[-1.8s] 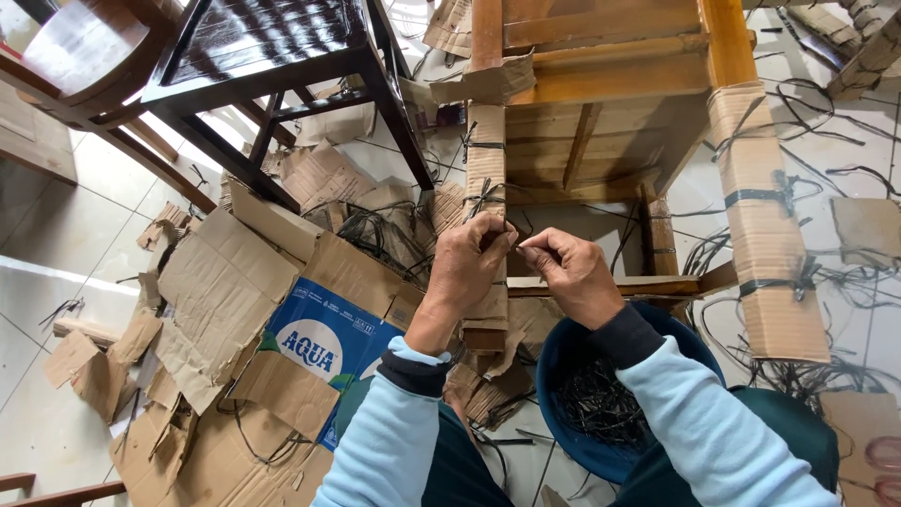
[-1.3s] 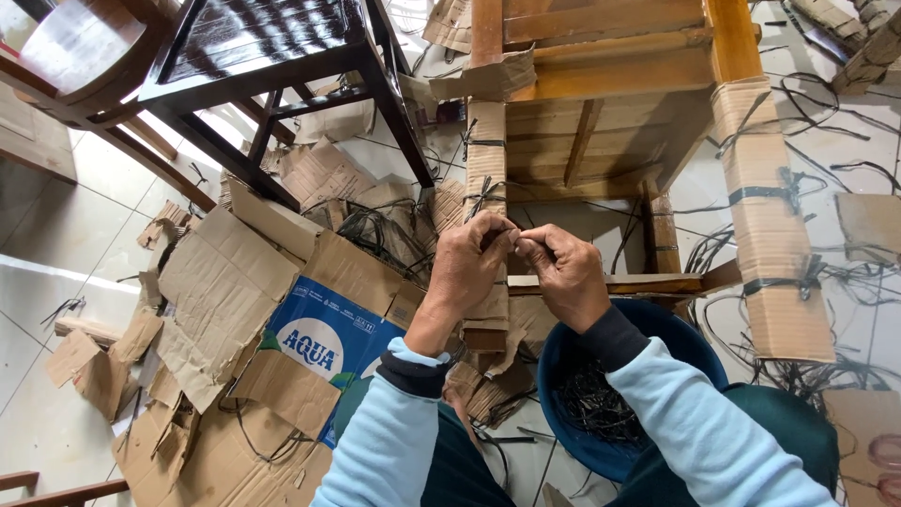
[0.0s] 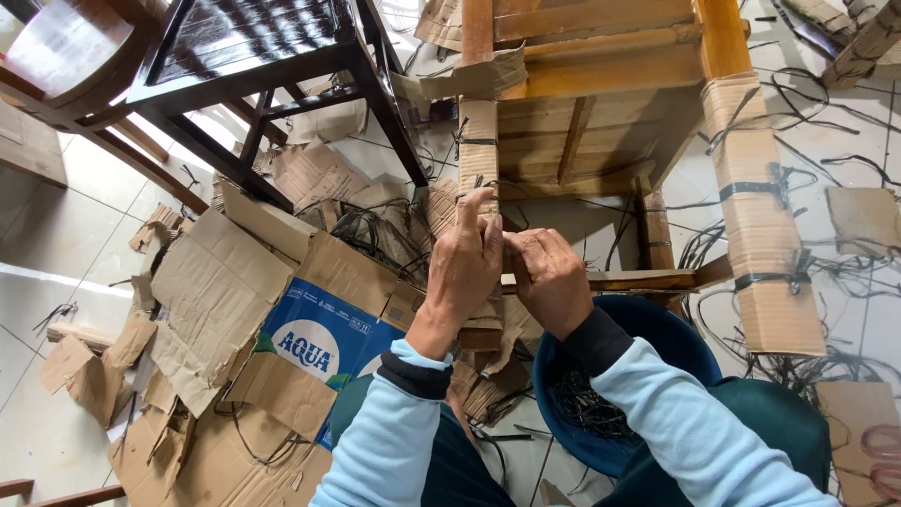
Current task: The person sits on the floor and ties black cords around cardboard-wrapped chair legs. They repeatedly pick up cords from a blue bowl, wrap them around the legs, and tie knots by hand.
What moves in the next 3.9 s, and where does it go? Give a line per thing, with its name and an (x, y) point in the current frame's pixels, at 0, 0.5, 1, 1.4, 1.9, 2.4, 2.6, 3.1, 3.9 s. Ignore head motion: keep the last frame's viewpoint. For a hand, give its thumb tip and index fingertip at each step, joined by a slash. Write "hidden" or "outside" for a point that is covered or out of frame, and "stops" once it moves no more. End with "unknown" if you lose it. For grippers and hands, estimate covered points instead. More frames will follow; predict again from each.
left hand: (494, 220)/(492, 194) (477, 235)/(484, 219) (496, 246)/(491, 247) (497, 242)/(490, 248) (485, 235)/(481, 242) (485, 236)/(478, 243) (486, 236)/(480, 242) (488, 232)/(485, 233) (508, 243)/(511, 235)
right hand: (504, 247)/(497, 236) (511, 238)/(501, 245) (513, 233)/(505, 241) (523, 231)/(521, 242) (520, 242)/(520, 258) (516, 227)/(511, 245) (532, 227)/(528, 243) (527, 251)/(526, 267) (544, 243)/(546, 263)

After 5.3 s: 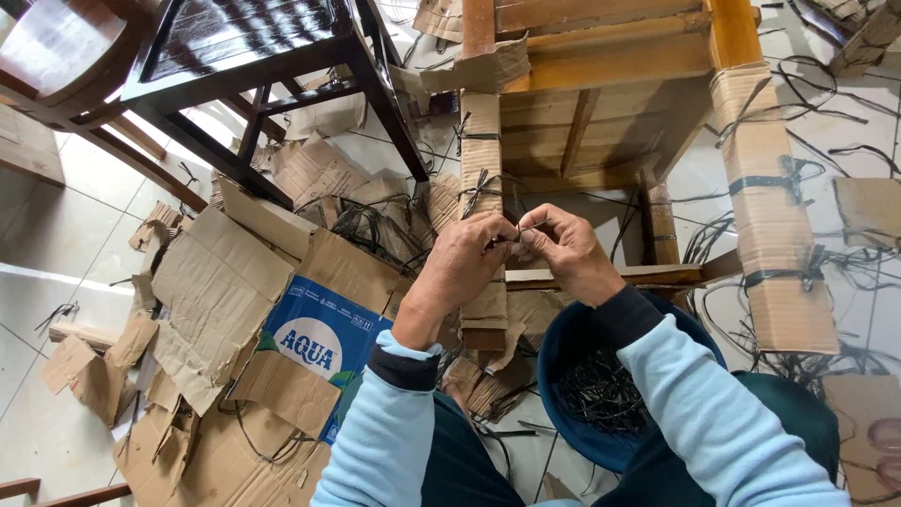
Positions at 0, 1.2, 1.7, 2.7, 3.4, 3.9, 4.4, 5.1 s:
left hand: (512, 247)/(516, 240) (512, 247)/(512, 239) (517, 238)/(515, 233) (511, 224)/(500, 206) (506, 243)/(497, 202) (504, 247)/(497, 205) (505, 245)/(497, 207) (497, 231)/(479, 175)
right hand: (521, 230)/(516, 230) (519, 230)/(518, 236) (520, 231)/(517, 229) (515, 231)/(517, 232) (514, 231)/(515, 228) (517, 229)/(518, 224) (517, 229)/(515, 223) (530, 214)/(520, 220)

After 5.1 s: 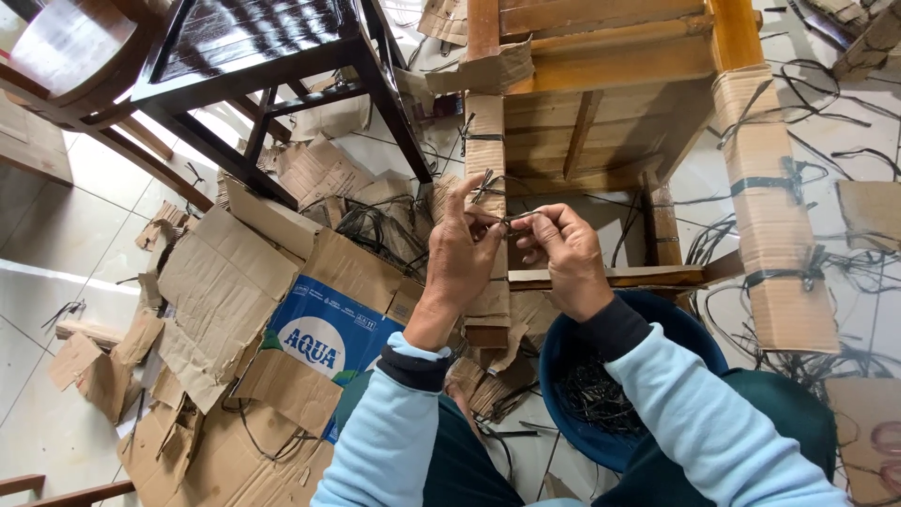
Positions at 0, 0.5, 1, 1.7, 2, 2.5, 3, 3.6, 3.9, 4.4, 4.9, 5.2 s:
black cord: (507, 221) (507, 235) (500, 238) (503, 237) (501, 235) (497, 231) (504, 233) (508, 240) (511, 244) (515, 246) (518, 247) (525, 243)
left hand: (500, 230)/(482, 175) (490, 217)/(467, 171) (466, 212)/(456, 178) (492, 237)/(497, 231) (494, 237)/(496, 232) (489, 242)/(496, 232) (504, 225)/(507, 218) (499, 219)/(504, 229) (506, 220)/(508, 228) (517, 226)/(517, 227) (523, 230)/(529, 220) (522, 231)/(520, 222)
right hand: (532, 214)/(522, 220) (541, 214)/(536, 214) (540, 232)/(525, 227) (516, 244)/(509, 229) (506, 248)/(501, 229) (503, 234)/(505, 235) (509, 242)/(513, 230) (515, 244)/(513, 254) (517, 248)/(514, 261) (520, 255)/(517, 271) (525, 258)/(521, 273) (546, 245)/(545, 263)

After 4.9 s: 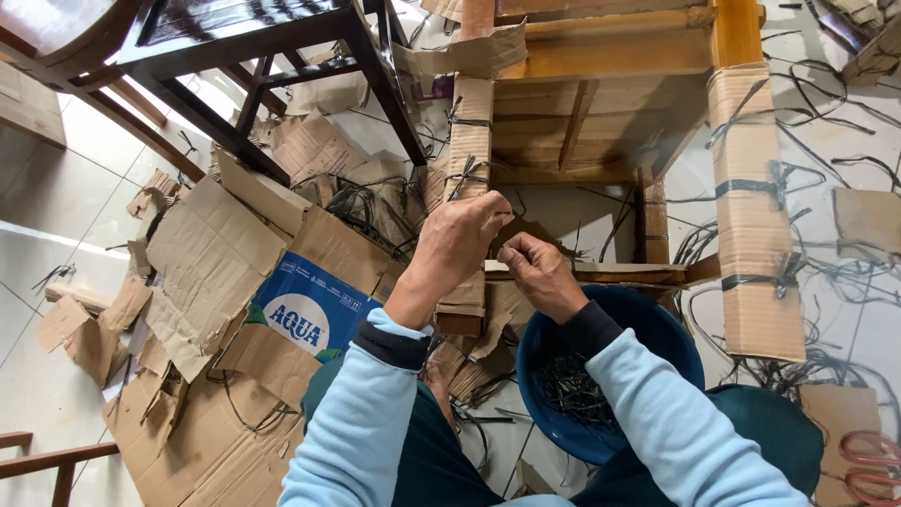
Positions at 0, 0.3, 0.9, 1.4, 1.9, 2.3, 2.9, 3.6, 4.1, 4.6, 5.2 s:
black cord: (498, 235) (505, 231) (500, 224) (492, 212) (494, 213) (494, 214) (494, 217) (492, 221) stops
left hand: (502, 218)/(509, 209) (501, 219)/(499, 210) (492, 233)/(501, 226) (490, 221)/(497, 216) (493, 213)/(497, 210) (492, 214)/(499, 207) (492, 215)/(490, 189) (489, 231)/(488, 181) (483, 223)/(492, 207) (481, 221)/(484, 216) (478, 225)/(481, 218)
right hand: (505, 247)/(501, 262) (525, 236)/(524, 253) (511, 211)/(507, 230) (504, 221)/(494, 211) (503, 213)/(500, 218) (509, 213)/(505, 203) (498, 217)/(501, 210) (498, 222)/(497, 217) (497, 220)/(495, 226) stops

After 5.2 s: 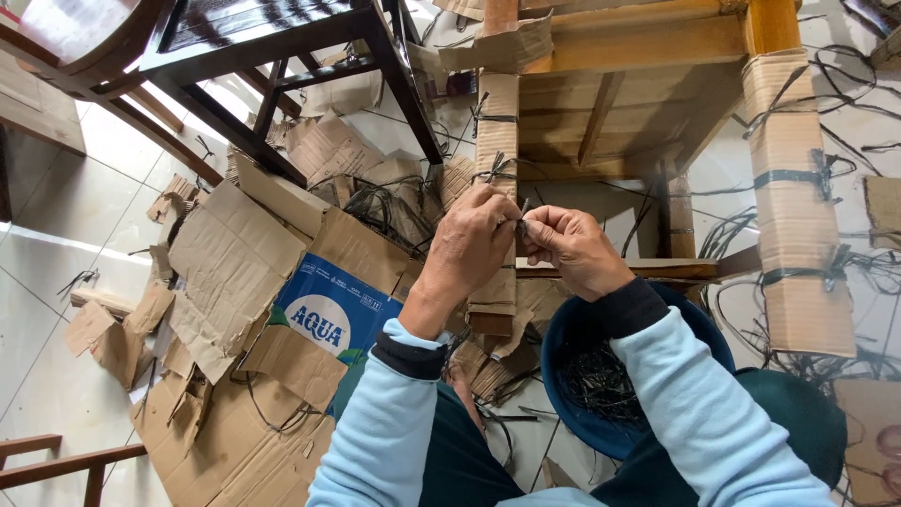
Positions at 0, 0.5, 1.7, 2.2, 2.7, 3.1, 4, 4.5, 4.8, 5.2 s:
blue plastic bowl: (635, 370) (635, 370) (635, 370) (635, 370) (635, 370) (635, 370) (635, 370) (635, 370) (634, 369) (596, 375)
left hand: (509, 223)/(513, 216) (513, 231)/(514, 222) (516, 217)/(513, 219) (505, 219)/(504, 221) (495, 231)/(488, 227) (486, 219)/(483, 215) (481, 226)/(464, 215) (455, 269)/(467, 264) (457, 260)/(473, 264) (457, 265)/(501, 276)
right hand: (526, 221)/(521, 230) (527, 217)/(521, 225) (528, 214)/(523, 220) (527, 211)/(522, 223) (529, 211)/(525, 227) (551, 209)/(538, 217) (624, 324)/(614, 323) (731, 325)/(751, 319) (700, 358)/(727, 342) (669, 377)/(683, 364)

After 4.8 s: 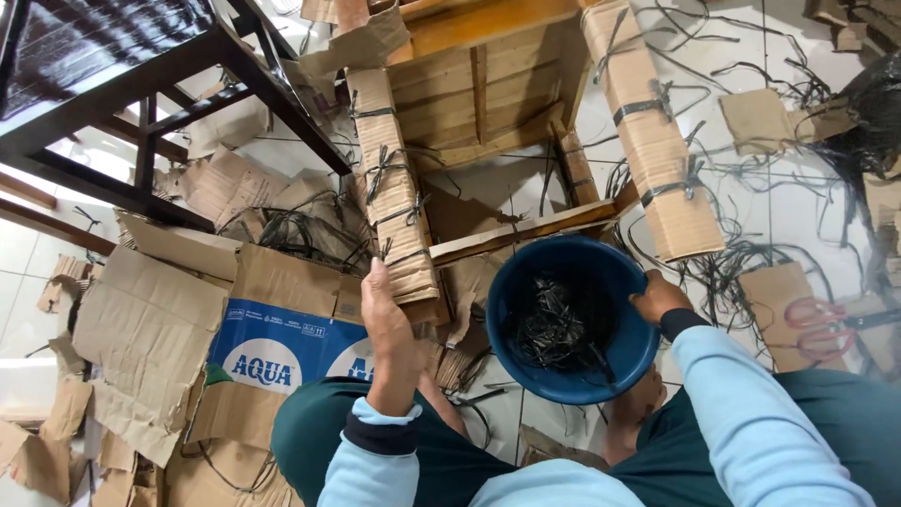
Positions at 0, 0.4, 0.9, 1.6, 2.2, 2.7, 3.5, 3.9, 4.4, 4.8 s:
black cord: hidden hidden (550, 308) (562, 309) (583, 274) (668, 158) (670, 138) (597, 131) (637, 127) (651, 130)
blue plastic bowl: (574, 320) (544, 336) stops
left hand: (372, 262)/(392, 262) (373, 267)/(420, 267) (371, 268)/(418, 260) (380, 281)/(364, 260) (568, 248)/(583, 251) (581, 171)/(600, 197) (604, 150)/(610, 158) (599, 138)/(602, 145) (622, 147)/(622, 144) (640, 137)/(639, 136)
right hand: (629, 293)/(648, 273) (608, 318)/(617, 303) (550, 303)/(549, 293) (547, 275)/(548, 283) (604, 284)/(600, 305) (833, 128)/(814, 166) (684, 148)/(669, 157) (690, 138)/(686, 150) (699, 113)/(710, 122) (656, 133)/(675, 130)

